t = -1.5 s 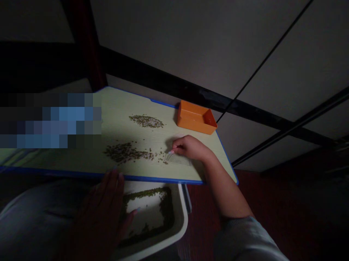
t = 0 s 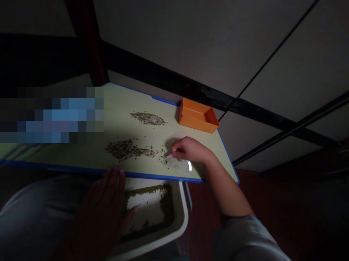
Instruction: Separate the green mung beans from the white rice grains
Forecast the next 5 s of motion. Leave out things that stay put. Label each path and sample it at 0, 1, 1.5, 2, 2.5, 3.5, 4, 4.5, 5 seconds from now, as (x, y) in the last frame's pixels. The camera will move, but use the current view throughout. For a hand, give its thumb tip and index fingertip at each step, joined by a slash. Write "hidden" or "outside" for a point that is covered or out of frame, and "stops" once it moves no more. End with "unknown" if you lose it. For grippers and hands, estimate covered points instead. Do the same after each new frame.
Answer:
clear plastic protractor: (178, 162) (180, 164) (182, 160) (178, 158) (177, 159) (177, 173) (171, 171) (173, 167) (177, 161)
right hand: (170, 157)/(177, 159) (173, 157)/(179, 160) (176, 153)/(181, 157) (171, 151)/(177, 154) (167, 153)/(171, 155) (167, 168)/(175, 168) (162, 166)/(171, 166) (166, 161)/(175, 163) (172, 153)/(177, 156)

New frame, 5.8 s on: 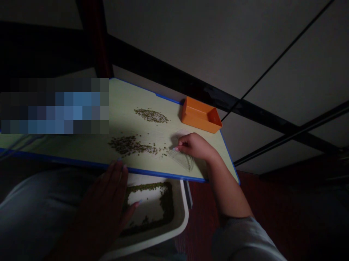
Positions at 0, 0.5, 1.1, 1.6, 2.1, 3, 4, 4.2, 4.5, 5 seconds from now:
clear plastic protractor: (182, 157) (180, 156) (183, 154) (182, 154) (180, 153) (178, 151) (177, 144) (171, 141) (168, 146) (173, 158)
right hand: (176, 149)/(181, 152) (175, 148)/(180, 150) (178, 145)/(184, 148) (177, 146)/(182, 149) (176, 145)/(181, 148) (173, 142)/(178, 145) (171, 134)/(175, 136) (164, 133)/(169, 135) (160, 140)/(166, 140) (162, 151)/(169, 152)

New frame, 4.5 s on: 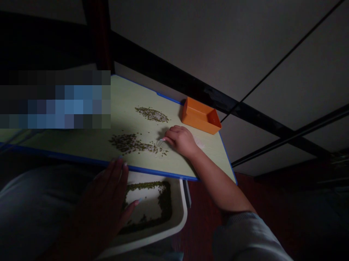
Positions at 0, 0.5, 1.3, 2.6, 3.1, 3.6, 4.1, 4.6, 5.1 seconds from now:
clear plastic protractor: (168, 146) (173, 157) (182, 160) (180, 160) (180, 161) (177, 161) (178, 164) (178, 166) (175, 169)
right hand: (161, 140)/(166, 139) (163, 150)/(169, 151) (174, 152)/(181, 155) (172, 152)/(179, 155) (171, 155)/(177, 157) (170, 154)/(176, 156) (170, 156)/(177, 159) (169, 160)/(177, 161) (166, 163)/(175, 164)

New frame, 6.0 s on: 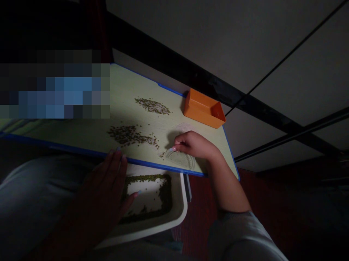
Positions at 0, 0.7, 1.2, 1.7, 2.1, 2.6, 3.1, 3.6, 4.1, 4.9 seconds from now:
clear plastic protractor: (180, 158) (177, 160) (179, 160) (179, 156) (180, 155) (179, 154) (188, 141) (174, 155) (179, 147) (179, 150)
right hand: (172, 150)/(179, 152) (167, 154)/(176, 156) (172, 151)/(180, 154) (172, 148)/(180, 151) (173, 147)/(181, 150) (173, 145)/(179, 148) (184, 131)/(188, 133) (167, 147)/(174, 150) (176, 137)/(179, 140) (170, 142)/(175, 144)

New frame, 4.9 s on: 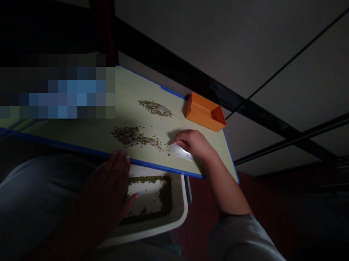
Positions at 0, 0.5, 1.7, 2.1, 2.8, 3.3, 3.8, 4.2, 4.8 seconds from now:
clear plastic protractor: (181, 152) (186, 157) (181, 159) (178, 162) (174, 159) (174, 159) (177, 154) (184, 150) (181, 152)
right hand: (172, 143)/(177, 146) (178, 148)/(182, 153) (172, 150)/(179, 153) (169, 156)/(177, 158) (166, 151)/(173, 154) (164, 153)/(171, 155) (172, 144)/(177, 146) (180, 141)/(185, 143) (176, 142)/(180, 145)

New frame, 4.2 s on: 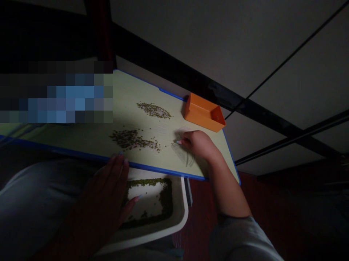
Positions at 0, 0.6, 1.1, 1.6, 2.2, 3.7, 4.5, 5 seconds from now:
clear plastic protractor: (183, 152) (180, 154) (182, 150) (186, 151) (191, 150) (182, 152) (166, 142) (166, 151)
right hand: (179, 142)/(185, 144) (175, 144)/(180, 147) (181, 140)/(185, 142) (183, 141)/(187, 142) (189, 139)/(192, 141) (178, 141)/(181, 142) (162, 135)/(167, 135) (161, 147)/(166, 145)

